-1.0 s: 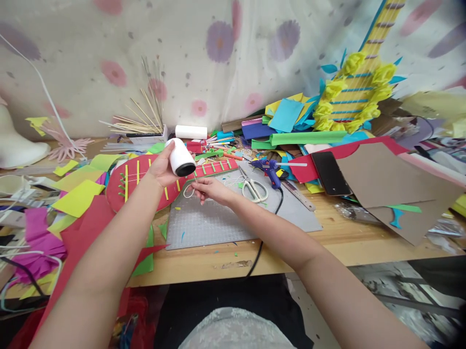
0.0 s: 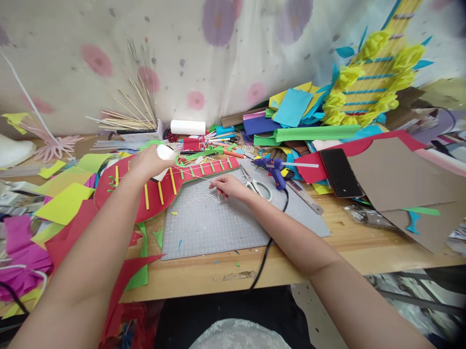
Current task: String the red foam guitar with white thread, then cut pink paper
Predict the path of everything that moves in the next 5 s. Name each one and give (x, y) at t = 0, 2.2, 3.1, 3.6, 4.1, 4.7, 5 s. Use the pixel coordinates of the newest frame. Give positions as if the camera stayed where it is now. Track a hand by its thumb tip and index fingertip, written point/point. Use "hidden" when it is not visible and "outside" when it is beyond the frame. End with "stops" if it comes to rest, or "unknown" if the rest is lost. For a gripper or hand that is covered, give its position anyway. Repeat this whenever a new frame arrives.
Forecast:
white thread spool: (163, 159) hidden (168, 165) (171, 164) (161, 163) (158, 133) (167, 129)
white-handled scissors: (253, 183) (241, 179) (212, 181) (214, 182) (227, 200) (234, 193) (236, 190)
length of white thread: (213, 194) (191, 190) stops
right hand: (210, 181)/(209, 190) (237, 191)/(242, 181) (204, 191)/(220, 177) (207, 192)/(225, 181) (231, 209)/(234, 192) (243, 199)/(241, 192) (243, 198)/(241, 192)

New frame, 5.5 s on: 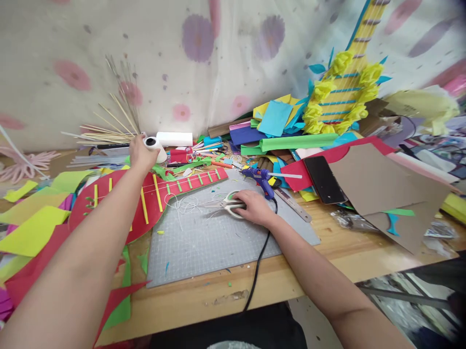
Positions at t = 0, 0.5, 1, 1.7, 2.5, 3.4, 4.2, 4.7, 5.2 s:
white-handled scissors: (226, 204) (224, 183) (212, 158) (219, 162) stops
length of white thread: (179, 205) (180, 205) (181, 206) (195, 202) (188, 183) (181, 184) (161, 174) (151, 175) (164, 183)
left hand: (159, 149)/(146, 137) (166, 180)/(165, 181) (168, 197)/(162, 200) (188, 182)/(183, 182) (159, 186)/(148, 192) (183, 162)/(183, 170) (80, 156)/(80, 165) (45, 157)/(48, 165) (73, 177)/(76, 181)
right hand: (234, 208)/(232, 201) (227, 189)/(226, 180) (221, 157)/(219, 155) (190, 193)/(185, 186) (212, 183)/(217, 189) (169, 197)/(161, 181) (222, 189)/(232, 195) (235, 191)/(243, 198) (247, 174)/(250, 186)

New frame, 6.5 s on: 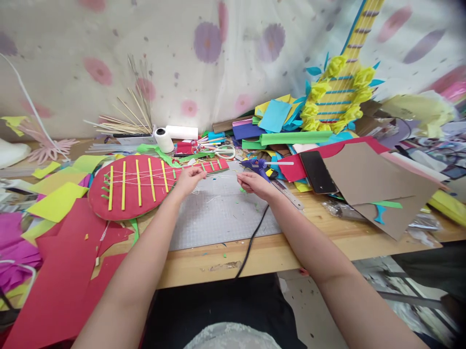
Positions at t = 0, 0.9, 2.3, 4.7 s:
length of white thread: (218, 177) (199, 182) (215, 192) (200, 190)
left hand: (207, 172)/(204, 178) (198, 178)/(197, 183) (218, 189)/(212, 197) (146, 166)/(135, 149)
right hand: (235, 175)/(242, 184) (199, 186)/(202, 177) (205, 179)/(211, 175) (234, 183)/(231, 181)

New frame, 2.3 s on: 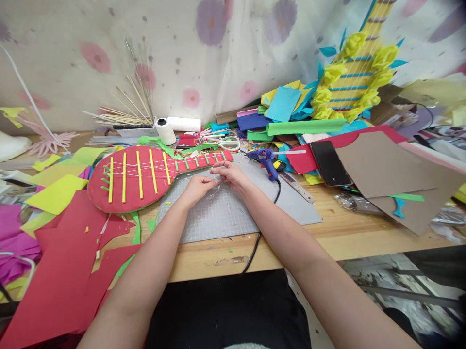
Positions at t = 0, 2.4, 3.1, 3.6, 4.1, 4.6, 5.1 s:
length of white thread: (218, 184) (203, 182) (218, 177) (218, 176) (209, 184) (211, 185) (213, 184)
left hand: (222, 181)/(215, 189) (145, 155)/(133, 137) (197, 181)/(195, 186) (202, 180)/(200, 182) (207, 184)/(207, 186) (206, 184)/(206, 186) (201, 183)/(202, 185)
right hand: (208, 170)/(215, 167) (239, 175)/(235, 174) (240, 176)/(238, 176) (242, 175)/(237, 175) (215, 185)/(211, 184) (216, 183)/(214, 186) (225, 174)/(222, 175)

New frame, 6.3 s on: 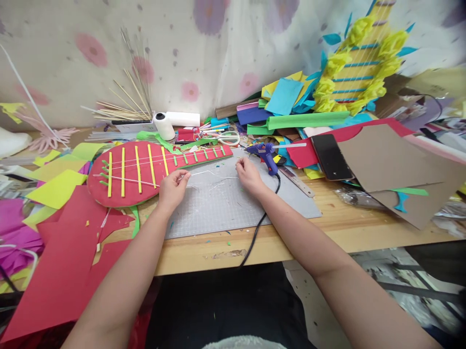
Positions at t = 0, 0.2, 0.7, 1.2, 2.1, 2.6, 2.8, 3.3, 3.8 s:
red foam guitar: (145, 170) (145, 170) (145, 170) (145, 170) (145, 170) (145, 170) (145, 170) (145, 170) (137, 165)
length of white thread: (210, 174) (208, 174) (199, 178) (198, 177) (212, 161) (215, 141) (214, 138) (205, 149) (180, 166)
left hand: (189, 174)/(190, 176) (180, 171)/(181, 173) (172, 169)/(172, 171) (170, 163)/(171, 166) (201, 145)/(200, 148) (225, 163)/(228, 158) unknown
right hand: (239, 165)/(237, 166) (243, 163)/(241, 165) (238, 166)/(231, 166) (233, 161)/(237, 173) (201, 147)/(205, 153) (217, 125)/(219, 131) (212, 122)/(214, 128) (212, 141)/(215, 145) (195, 170)/(196, 159)

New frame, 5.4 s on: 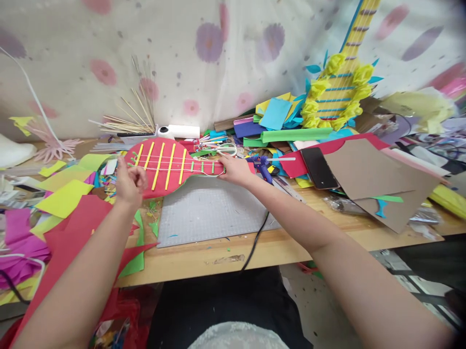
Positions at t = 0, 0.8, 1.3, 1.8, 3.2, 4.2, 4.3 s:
length of white thread: (208, 174) (206, 169) (206, 169) (206, 169) (199, 163) (166, 166) (166, 166)
left hand: (117, 155)/(146, 178) (198, 187)/(194, 194) (200, 170)/(209, 178) (188, 168)/(205, 165) (194, 167)/(192, 165) (122, 157)/(121, 165) (116, 156)/(121, 162)
right hand: (219, 175)/(218, 163) (216, 172)/(217, 163) (207, 169)/(201, 166) (197, 206)/(189, 182) (201, 165)/(204, 165) (206, 172)/(206, 173) (206, 173)/(206, 174)

